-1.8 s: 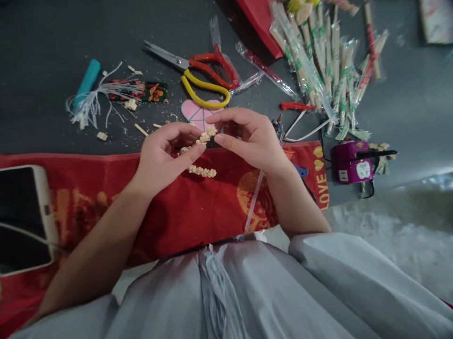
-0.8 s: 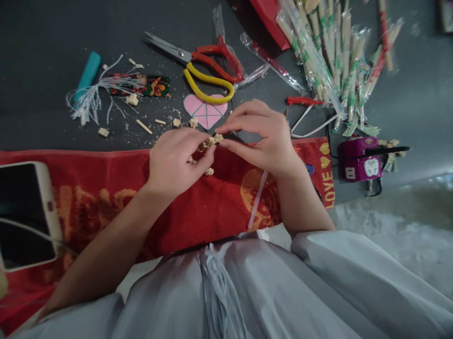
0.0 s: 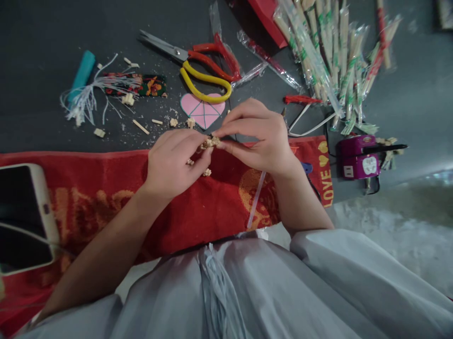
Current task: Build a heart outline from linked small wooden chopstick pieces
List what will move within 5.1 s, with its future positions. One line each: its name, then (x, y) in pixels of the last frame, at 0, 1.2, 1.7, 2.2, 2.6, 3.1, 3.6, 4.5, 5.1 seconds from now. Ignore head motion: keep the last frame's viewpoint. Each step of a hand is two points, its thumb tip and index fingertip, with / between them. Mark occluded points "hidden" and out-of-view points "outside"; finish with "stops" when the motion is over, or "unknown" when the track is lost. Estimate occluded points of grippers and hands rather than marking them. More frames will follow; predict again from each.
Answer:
curved chain of small wooden chopstick pieces: (195, 157) (194, 169) (191, 170) (194, 162) (194, 162) (192, 164) (194, 169) (191, 163) (192, 162)
left hand: (207, 150)/(211, 146) (219, 150)/(209, 148) (214, 147)/(207, 148) (206, 155)/(207, 151) (205, 153)/(209, 151) (207, 145)/(208, 147) (218, 145)/(209, 147) (213, 148)/(209, 151) (213, 152)/(212, 153)

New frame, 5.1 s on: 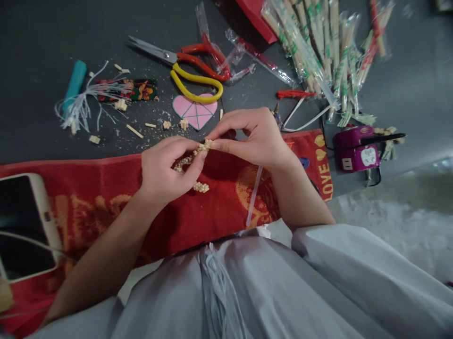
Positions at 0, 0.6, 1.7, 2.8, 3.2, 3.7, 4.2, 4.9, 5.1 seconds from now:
curved chain of small wooden chopstick pieces: (185, 164) (191, 165) (206, 163) (216, 165) (214, 164) stops
left hand: (205, 152)/(205, 153) (205, 142)/(200, 145) (192, 139)/(197, 139) (200, 154)/(200, 148) (195, 141)/(194, 140) (192, 131)/(177, 135) (208, 145)/(185, 136) (185, 137)/(190, 137) (188, 148)/(211, 142)
right hand: (205, 145)/(205, 146) (205, 135)/(199, 127) (203, 149)/(200, 145) (203, 148)/(204, 151) (203, 147)/(204, 150) (200, 148)/(204, 149) (197, 154)/(200, 150) (203, 145)/(204, 148) (205, 143)/(205, 148)

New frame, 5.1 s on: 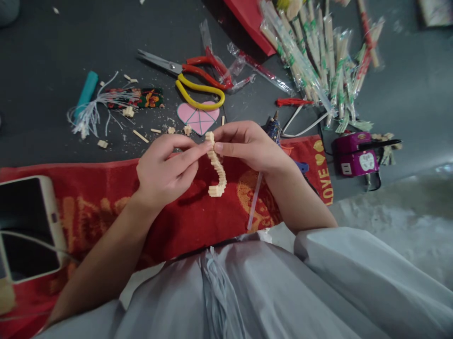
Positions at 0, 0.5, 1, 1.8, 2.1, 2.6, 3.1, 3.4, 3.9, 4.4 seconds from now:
curved chain of small wooden chopstick pieces: (217, 166) (219, 166) (219, 165) (218, 155) (213, 146) stops
left hand: (193, 152)/(214, 147) (190, 152)/(208, 147) (191, 140)/(197, 140) (170, 130)/(174, 121) (173, 132)/(174, 125) (189, 150)/(191, 144) (204, 145)/(202, 148) (206, 142)/(201, 147) (175, 120)/(172, 127) (204, 144)/(201, 148)
right hand: (209, 148)/(209, 153) (210, 149)/(208, 153) (211, 148)/(210, 151) (205, 148)/(199, 150) unknown

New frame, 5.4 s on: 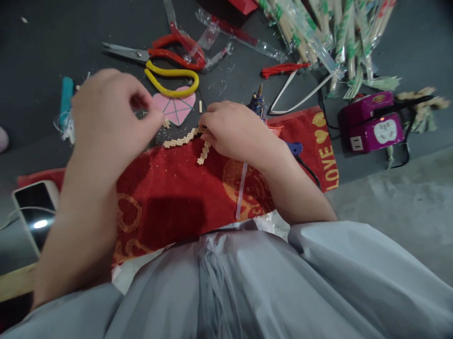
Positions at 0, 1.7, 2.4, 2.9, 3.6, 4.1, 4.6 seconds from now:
curved chain of small wooden chopstick pieces: (193, 137) (193, 134) (193, 135) (195, 136) (199, 135) (178, 108) (161, 79)
right hand: (210, 129)/(204, 132) (209, 128)/(205, 133) (203, 166)/(199, 129) (217, 149)/(218, 134) (224, 139)/(223, 145) (253, 67)/(244, 77) (175, 118)/(189, 117)

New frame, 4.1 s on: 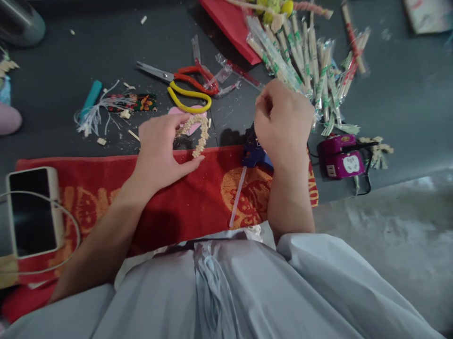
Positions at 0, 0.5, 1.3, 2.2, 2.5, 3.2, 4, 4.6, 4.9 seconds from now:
curved chain of small wooden chopstick pieces: (195, 121) (190, 97) (167, 83) (172, 89) (153, 77) (177, 112) (180, 113) (183, 119) (180, 116)
left hand: (199, 154)/(191, 120) (197, 141)/(182, 96) (187, 125)/(158, 82) (197, 143)/(156, 92) (136, 111)/(150, 92) (130, 110)/(182, 120) (138, 109)/(184, 122) (149, 117)/(186, 127) (145, 111)/(183, 123)
right hand: (258, 101)/(250, 106) (199, 128)/(207, 129) (229, 92)/(234, 101) (226, 90)/(235, 92) (210, 108)/(213, 107) (199, 124)/(192, 118) (336, 30)/(313, 52) (197, 121)/(195, 123) (240, 80)/(235, 91)

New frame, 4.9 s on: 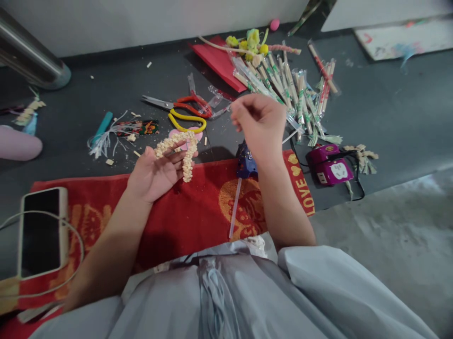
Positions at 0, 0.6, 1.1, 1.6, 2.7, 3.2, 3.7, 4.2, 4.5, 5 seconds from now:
curved chain of small wooden chopstick pieces: (180, 137) (176, 136) (168, 131) (172, 136) (183, 142) (160, 128) (196, 145) (202, 147) (201, 146) (196, 148)
left hand: (151, 136)/(183, 143) (144, 134)/(179, 141) (134, 133)/(176, 137) (141, 135)/(180, 141) (187, 170)/(178, 137) (181, 155)/(152, 125) (202, 173)/(194, 141) (205, 172)/(202, 143) (205, 175)/(200, 139) (181, 162)/(178, 150)
right hand: (228, 108)/(225, 116) (204, 153)/(205, 159) (314, 94)/(307, 90) (216, 132)/(204, 129) (275, 107)/(261, 106) (222, 118)/(221, 125) (227, 115)/(219, 114) (221, 125)/(220, 131) (221, 139)/(215, 139) (216, 151)/(214, 152)

